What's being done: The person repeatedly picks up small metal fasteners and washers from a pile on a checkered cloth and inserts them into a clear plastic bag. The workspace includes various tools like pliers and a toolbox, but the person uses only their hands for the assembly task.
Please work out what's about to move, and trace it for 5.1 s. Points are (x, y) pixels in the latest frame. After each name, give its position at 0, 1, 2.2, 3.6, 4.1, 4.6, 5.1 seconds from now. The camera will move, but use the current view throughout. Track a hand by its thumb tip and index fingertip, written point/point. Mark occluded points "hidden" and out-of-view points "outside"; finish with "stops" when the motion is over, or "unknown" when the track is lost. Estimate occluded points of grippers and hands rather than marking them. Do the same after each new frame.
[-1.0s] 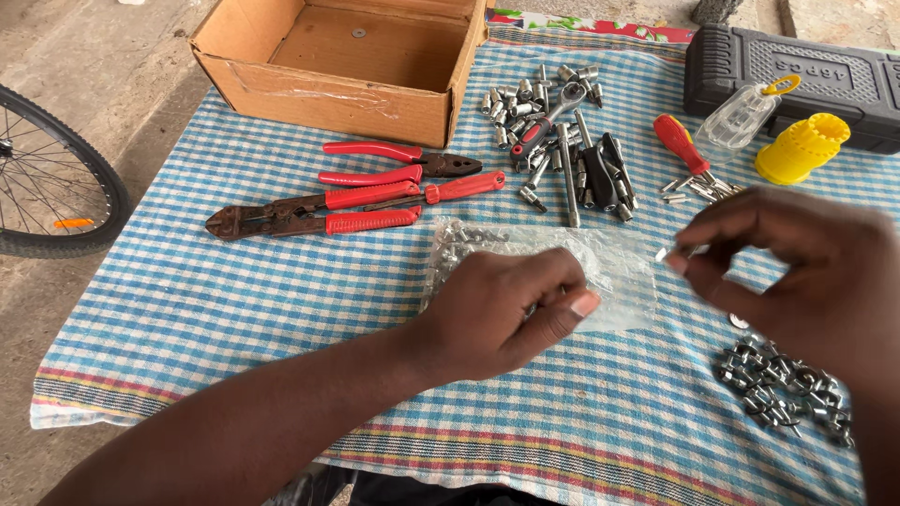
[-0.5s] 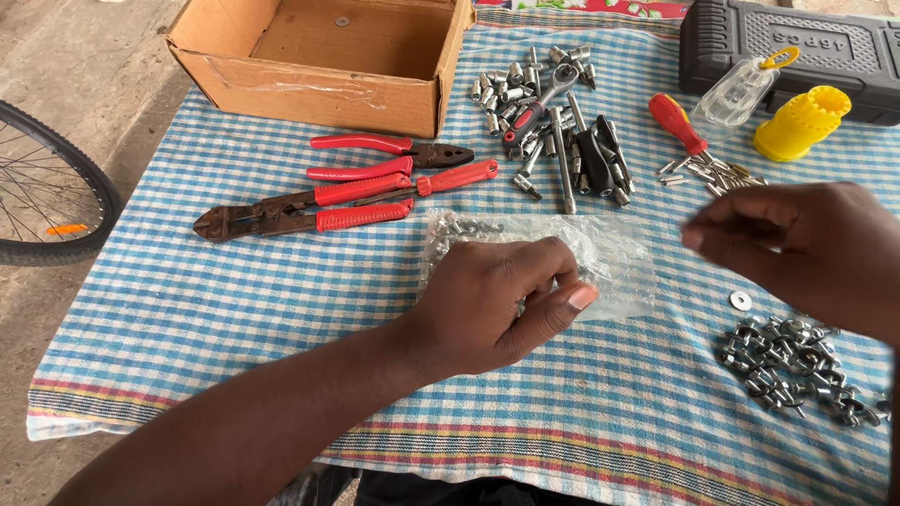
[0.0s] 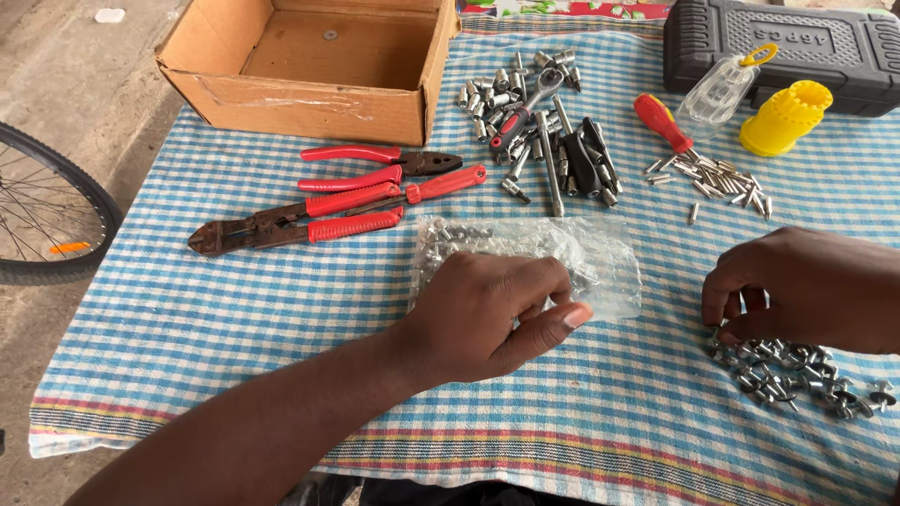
left hand: (586, 320)/(551, 310) (602, 329)/(599, 291) (590, 303)/(578, 273) (603, 311)/(597, 277) (600, 305)/(584, 287) (562, 259)/(526, 280) (569, 263)/(537, 281)
right hand: (721, 342)/(722, 328) (631, 321)/(621, 304) (729, 289)/(741, 274) (624, 308)/(600, 272) (641, 302)/(634, 273) (642, 280)/(632, 251) (800, 306)/(805, 280)

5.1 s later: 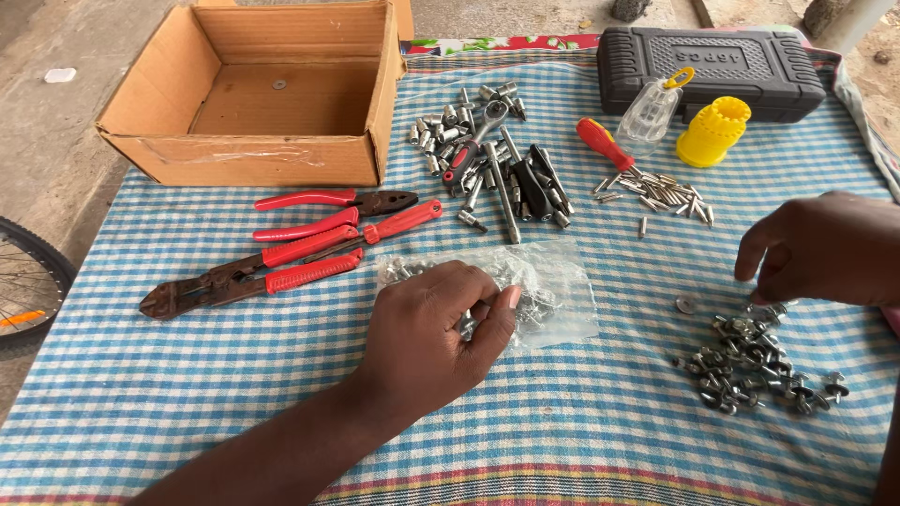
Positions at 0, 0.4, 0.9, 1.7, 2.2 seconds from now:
silver bolt with washer: hidden (755, 309) (699, 280) (562, 330) (559, 334)
handful of small metal fasteners: (467, 325) (472, 330) (488, 338) hidden hidden
left hand: (517, 296)/(489, 317) (522, 303)/(494, 321) (538, 327)/(524, 316) (549, 352)/(539, 328) (551, 353)/(546, 328)
right hand: (749, 307)/(750, 282) (759, 313)/(758, 297) (700, 298)/(693, 282) (573, 359)/(562, 322) (572, 361)/(567, 327)

